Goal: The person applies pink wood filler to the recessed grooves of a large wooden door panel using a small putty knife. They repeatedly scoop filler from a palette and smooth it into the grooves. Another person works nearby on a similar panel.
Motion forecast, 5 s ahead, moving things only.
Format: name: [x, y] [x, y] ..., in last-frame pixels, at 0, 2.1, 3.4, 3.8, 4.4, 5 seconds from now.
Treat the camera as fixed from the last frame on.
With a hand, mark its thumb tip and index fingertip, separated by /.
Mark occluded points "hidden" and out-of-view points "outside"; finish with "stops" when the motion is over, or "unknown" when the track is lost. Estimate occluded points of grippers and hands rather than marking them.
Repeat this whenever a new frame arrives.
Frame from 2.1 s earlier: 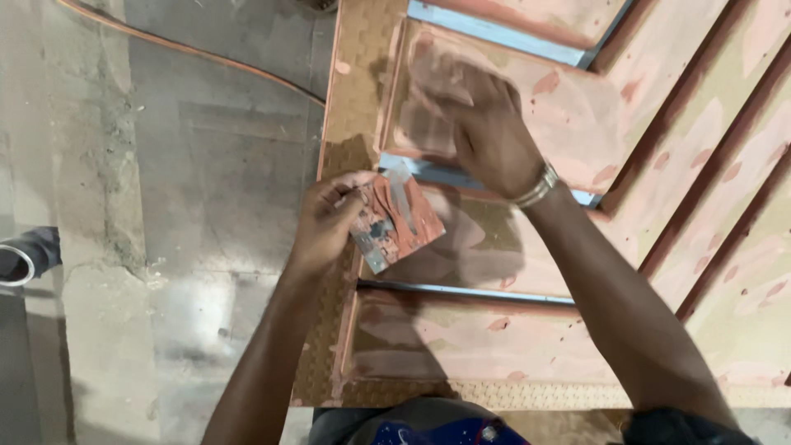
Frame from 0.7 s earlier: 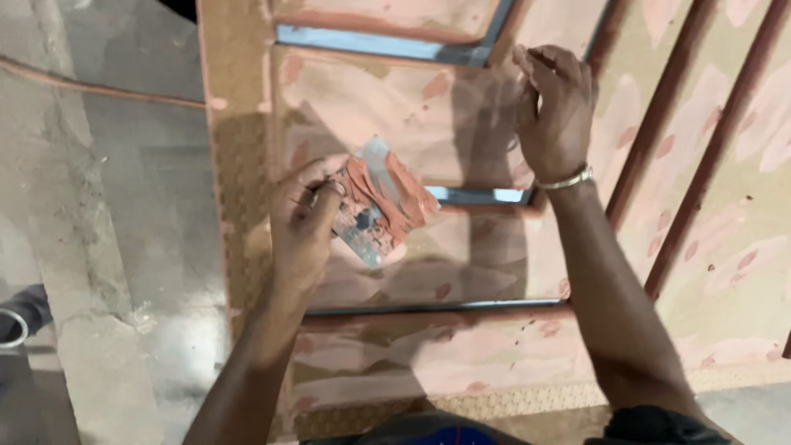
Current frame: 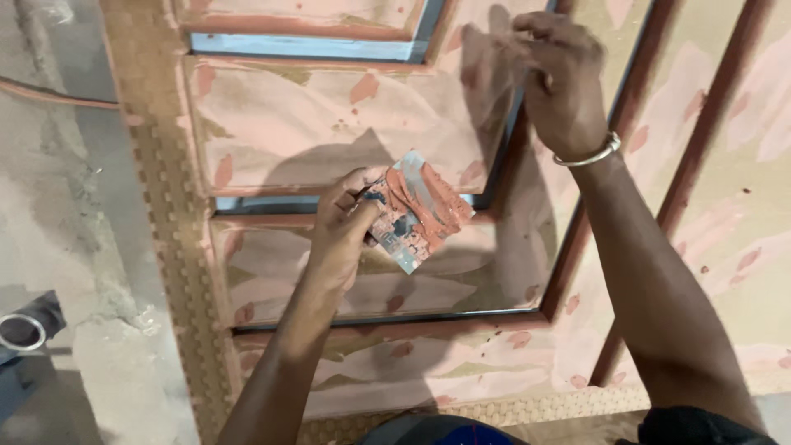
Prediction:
flat metal putty knife with pink filler: [415, 211] [428, 175] [396, 186] [388, 197] [368, 220] [356, 342]
left hand: [379, 203]/[389, 176] [386, 163]/[399, 141] [359, 177]/[374, 152] [349, 189]/[364, 162] [330, 208]/[348, 189] [329, 310]/[350, 284]

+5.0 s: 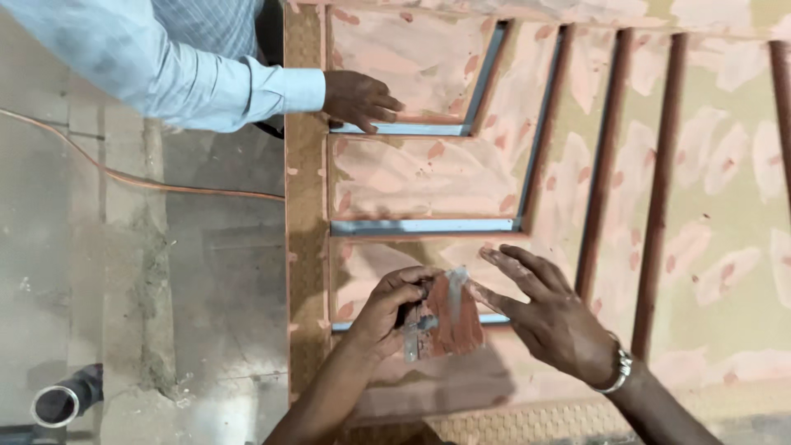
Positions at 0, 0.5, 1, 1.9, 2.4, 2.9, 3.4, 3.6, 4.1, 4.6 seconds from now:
flat metal putty knife with pink filler: [442, 315] [463, 434] outside outside outside [164, 367] [228, 240] [211, 205] [198, 169] [225, 160]
left hand: [421, 292]/[436, 272] [440, 399]/[458, 389] outside outside outside [155, 320]/[184, 317] [213, 202]/[243, 205] [202, 165]/[230, 172] [191, 132]/[219, 142] [217, 123]/[245, 132]
right hand: [518, 309]/[469, 281] outside outside outside outside [174, 429]/[111, 404] [330, 161]/[333, 138] [341, 132]/[348, 114] [340, 144]/[357, 110] [400, 143]/[408, 117]

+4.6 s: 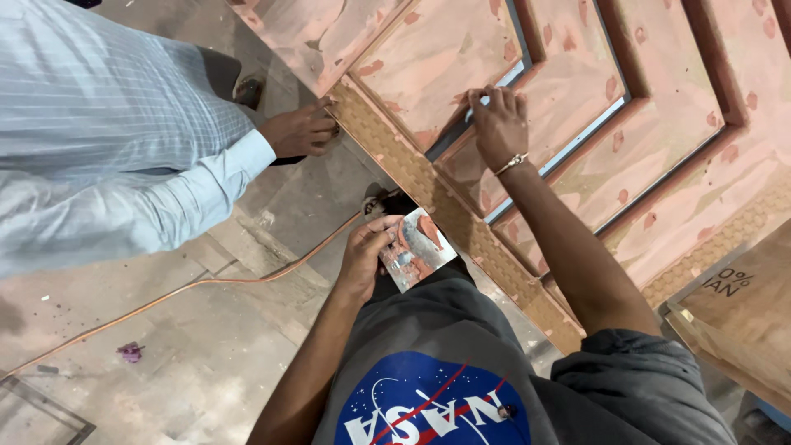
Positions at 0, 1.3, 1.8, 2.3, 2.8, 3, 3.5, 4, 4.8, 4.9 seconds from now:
flat metal putty knife with pink filler: [415, 250] [449, 203] [447, 193] [440, 192] [434, 192] [435, 188] [409, 186] [389, 197] [371, 207] [373, 210]
left hand: [389, 232]/[405, 221] [422, 184]/[440, 177] [421, 174]/[436, 168] [413, 174]/[428, 165] [409, 173]/[422, 165] [407, 171]/[423, 165] [382, 173]/[394, 163] [362, 183]/[375, 172] [344, 196]/[357, 189] [346, 197]/[357, 188]
right hand: [483, 116]/[473, 91] [521, 81]/[512, 61] [504, 29]/outside outside outside outside [419, 44]/[410, 21] [424, 152]/[383, 148] [382, 96]/[367, 72] [384, 81]/[376, 60]

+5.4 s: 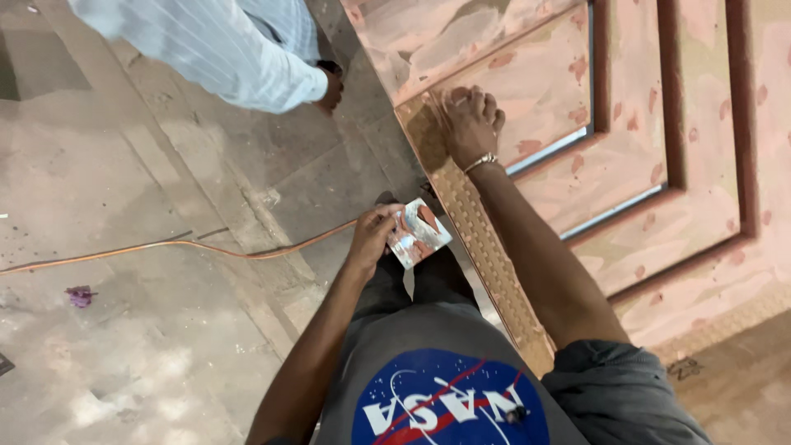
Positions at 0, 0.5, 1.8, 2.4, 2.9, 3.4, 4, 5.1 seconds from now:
flat metal putty knife with pink filler: [417, 234] [415, 222] [502, 346] outside outside outside outside outside
left hand: [394, 217]/[407, 212] [393, 212]/[404, 201] [495, 329]/[515, 319] outside outside outside outside outside
right hand: [449, 118]/[445, 96] [476, 233]/[445, 225] [602, 394]/[565, 384] outside outside outside outside outside

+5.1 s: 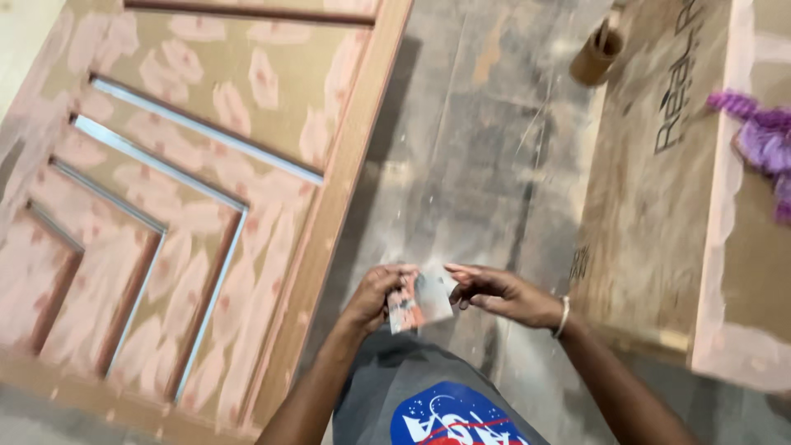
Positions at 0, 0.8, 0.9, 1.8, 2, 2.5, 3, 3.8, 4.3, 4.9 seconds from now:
flat metal putty knife with pink filler: [420, 299] [432, 9] outside outside outside outside outside outside outside outside
left hand: [404, 279]/[419, 270] [414, 11]/[417, 9] outside outside outside outside outside outside outside outside
right hand: [472, 305]/[448, 270] [481, 4]/outside outside outside outside outside outside outside outside outside

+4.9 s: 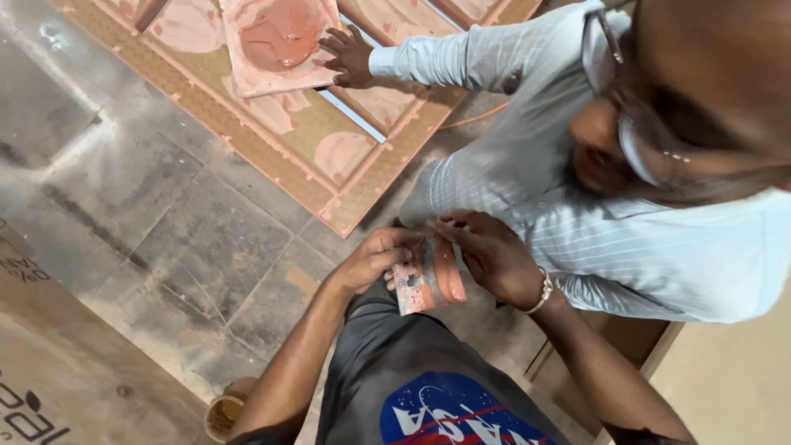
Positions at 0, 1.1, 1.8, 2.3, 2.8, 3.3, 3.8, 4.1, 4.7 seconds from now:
flat metal putty knife with pink filler: [429, 274] [398, 286] [386, 239] [411, 221] [455, 203] [494, 137] [475, 130] [465, 121] [484, 106]
left hand: [404, 258]/[426, 243] [379, 277]/[390, 259] [363, 233]/[376, 219] [389, 206]/[404, 199] [444, 187]/[458, 177] [480, 125]/[490, 119] [463, 121]/[469, 116] [456, 113]/[462, 106] [472, 96]/[479, 89]
right hand: [462, 247]/[432, 220] [444, 269]/[426, 238] [441, 185]/[429, 166] [519, 194]/[512, 175] [507, 191]/[497, 148] [558, 123]/[540, 101] [509, 111]/[502, 97] [499, 114]/[491, 101] [513, 68]/[513, 56]

